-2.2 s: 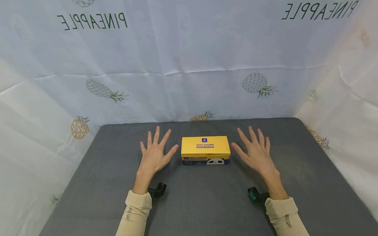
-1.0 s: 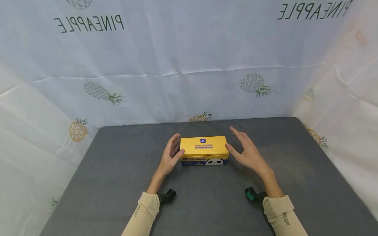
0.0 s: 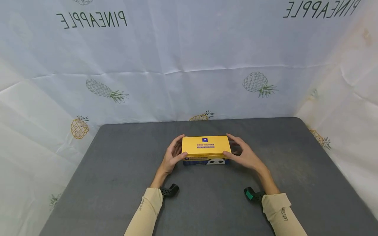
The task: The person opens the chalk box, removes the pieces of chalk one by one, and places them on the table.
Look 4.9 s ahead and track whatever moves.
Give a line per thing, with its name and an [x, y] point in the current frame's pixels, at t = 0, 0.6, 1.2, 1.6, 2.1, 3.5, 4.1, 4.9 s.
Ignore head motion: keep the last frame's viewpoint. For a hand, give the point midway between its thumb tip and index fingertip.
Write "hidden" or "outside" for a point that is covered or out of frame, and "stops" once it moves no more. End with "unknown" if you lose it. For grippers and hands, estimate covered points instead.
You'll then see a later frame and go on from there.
right hand: [226, 144] [226, 147] [226, 147] [226, 146] [225, 143] [227, 148] [226, 133] [227, 138]

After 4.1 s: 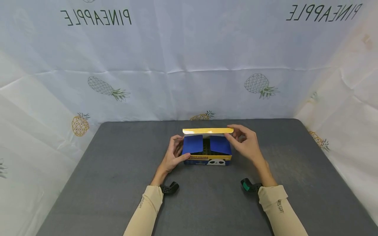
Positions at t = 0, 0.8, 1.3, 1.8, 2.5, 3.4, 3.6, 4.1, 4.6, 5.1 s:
left hand: [186, 146] [188, 143] [188, 143] [188, 143] [187, 138] [199, 137] [194, 136] [183, 136] [174, 140] [174, 146]
right hand: [228, 133] [229, 138] [228, 143] [225, 145] stops

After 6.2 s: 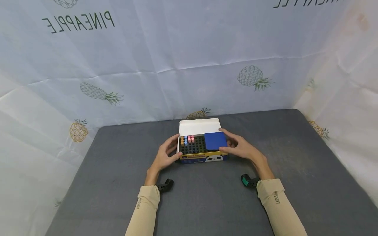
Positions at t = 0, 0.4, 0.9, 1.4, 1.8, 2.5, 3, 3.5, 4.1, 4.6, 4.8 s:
right hand: [220, 140] [220, 140] [221, 140] [220, 139] [208, 135] [215, 131] [232, 129] [239, 140] [231, 143] [229, 138] [227, 134]

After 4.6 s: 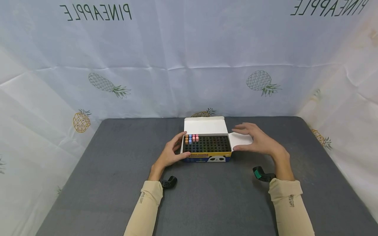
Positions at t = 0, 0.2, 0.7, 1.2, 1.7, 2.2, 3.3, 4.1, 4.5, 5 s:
right hand: [235, 140] [234, 136] [217, 132] [198, 138] [196, 140] [196, 140] [195, 135] [197, 132] [198, 133] [200, 142]

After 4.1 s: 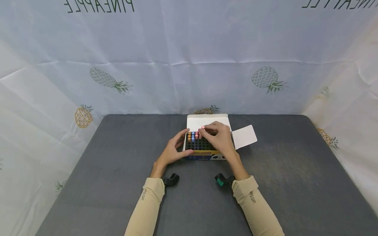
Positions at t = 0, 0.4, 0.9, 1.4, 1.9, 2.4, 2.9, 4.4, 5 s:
pink chalk stick: [201, 133] [202, 134] [205, 142] [212, 144] [225, 148] [238, 153] [251, 160] [255, 162] [255, 163]
right hand: [201, 131] [202, 131] [203, 140] [212, 144] [225, 146] [237, 153] [250, 158] [254, 156] [253, 156]

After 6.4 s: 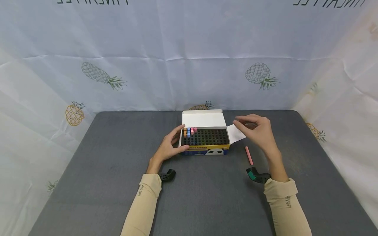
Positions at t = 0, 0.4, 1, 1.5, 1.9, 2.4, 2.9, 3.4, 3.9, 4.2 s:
right hand: [237, 122] [224, 123] [205, 128] [196, 131] [195, 131] [194, 130] [195, 129] [194, 126] [195, 123] [197, 123]

